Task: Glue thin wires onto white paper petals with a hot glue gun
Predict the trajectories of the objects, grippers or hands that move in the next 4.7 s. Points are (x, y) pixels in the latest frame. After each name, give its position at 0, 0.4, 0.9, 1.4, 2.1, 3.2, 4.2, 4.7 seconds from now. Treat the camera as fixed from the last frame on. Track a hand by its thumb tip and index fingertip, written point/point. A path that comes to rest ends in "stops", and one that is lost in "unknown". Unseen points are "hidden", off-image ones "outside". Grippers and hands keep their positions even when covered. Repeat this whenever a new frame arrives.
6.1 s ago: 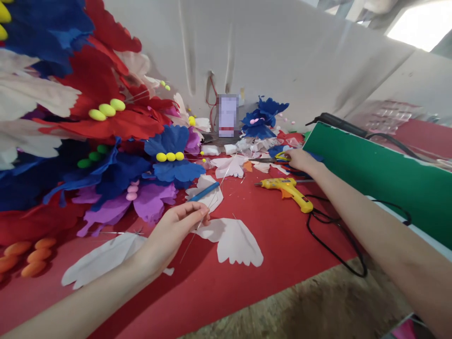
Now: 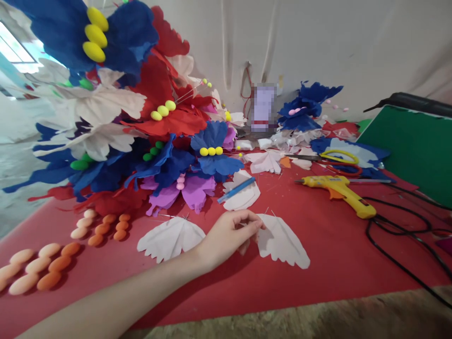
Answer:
thin metal wire: hidden hidden (268, 232) (275, 256) (281, 291) (291, 223) (286, 244) (286, 246)
white paper petal: (278, 239) (278, 239) (278, 243) (273, 254) (269, 273) (279, 229) (279, 233) (277, 236)
left hand: (261, 222)/(263, 234) (262, 225)/(269, 231) (267, 232)/(263, 222) (253, 232)/(250, 221) (259, 234)/(262, 235) (266, 240)/(266, 252) (255, 239)/(262, 249) (255, 240)/(261, 249)

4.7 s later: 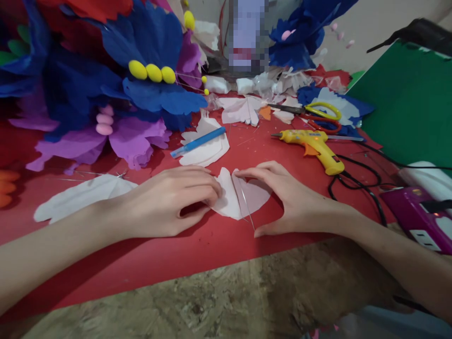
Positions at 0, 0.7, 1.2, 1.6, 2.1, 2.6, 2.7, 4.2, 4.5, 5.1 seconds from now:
thin metal wire: (246, 206) (242, 202) (241, 200) (241, 200) (235, 207) stops
yellow hot glue gun: (313, 145) (313, 145) (313, 145) (313, 145) (313, 145) (313, 145) (313, 145) hidden (285, 167) (283, 173)
left hand: (209, 202)/(216, 212) (210, 203)/(214, 212) (211, 204)/(214, 214) (229, 229)/(224, 202) (237, 238)/(241, 178) (237, 235)/(242, 181) (237, 235)/(242, 180) (238, 234)/(242, 183) (240, 236)/(240, 184) (241, 237)/(242, 188)
right hand: (250, 238)/(235, 175) (243, 232)/(234, 176) (246, 228)/(240, 176) (259, 220)/(244, 209) (257, 220)/(240, 210) (257, 219)/(242, 211) (270, 199)/(255, 192) unknown

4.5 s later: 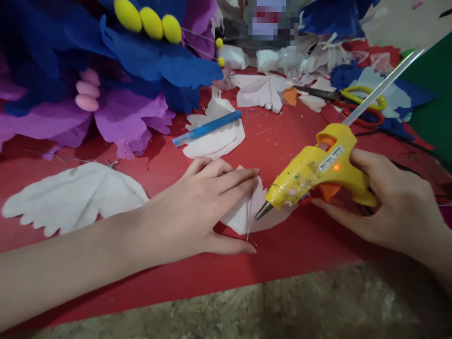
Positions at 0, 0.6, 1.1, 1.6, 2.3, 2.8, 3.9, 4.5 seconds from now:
yellow hot glue gun: (319, 168) (313, 175) (315, 173) (323, 162) (332, 143) (328, 145) (324, 160) (328, 153)
left hand: (255, 251)/(257, 185) (256, 251)/(259, 189) (257, 254)/(260, 189) (259, 255)/(264, 171) (255, 248)/(260, 173) stops
right hand: (316, 198)/(325, 154) (315, 199)/(318, 177) (316, 197)/(319, 177) (323, 185)/(324, 163) (331, 171)/(343, 145) (325, 171)/(341, 144) (307, 195)/(332, 160) (308, 184)/(336, 153)

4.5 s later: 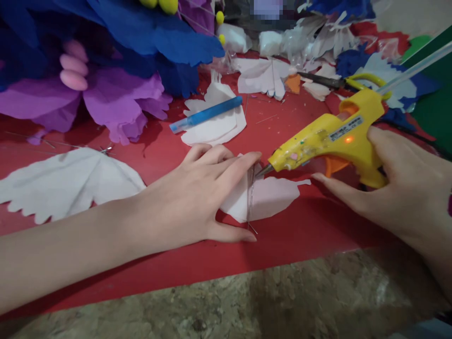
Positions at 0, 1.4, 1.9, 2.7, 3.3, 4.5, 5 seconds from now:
yellow hot glue gun: (332, 140) (337, 143) (329, 153) (332, 148) (327, 153) (332, 142) (338, 132)
right hand: (310, 173)/(340, 140) (311, 176)/(346, 152) (318, 179)/(340, 154) (316, 177)/(341, 161) (313, 181)/(335, 155) (310, 177)/(338, 153) (313, 166)/(347, 138)

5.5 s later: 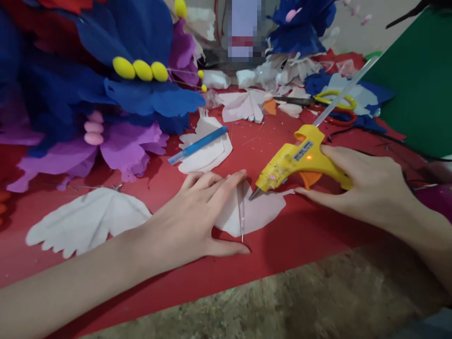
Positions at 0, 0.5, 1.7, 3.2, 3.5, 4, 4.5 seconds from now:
thin metal wire: (242, 214) (244, 213) (260, 205) hidden hidden hidden hidden
yellow hot glue gun: (299, 160) (325, 128) (322, 138) stops
left hand: (248, 247)/(246, 175) (246, 253)/(249, 170) (232, 253)/(239, 188) (275, 297)/(259, 214) (271, 285)/(256, 222) (275, 282)/(255, 206) (285, 266)/(258, 195)
right hand: (301, 187)/(315, 153) (312, 148)/(333, 137) (298, 197)/(277, 205) (301, 193)/(290, 203) (299, 195)/(289, 206) (300, 197)/(289, 209) (296, 199)/(285, 212)

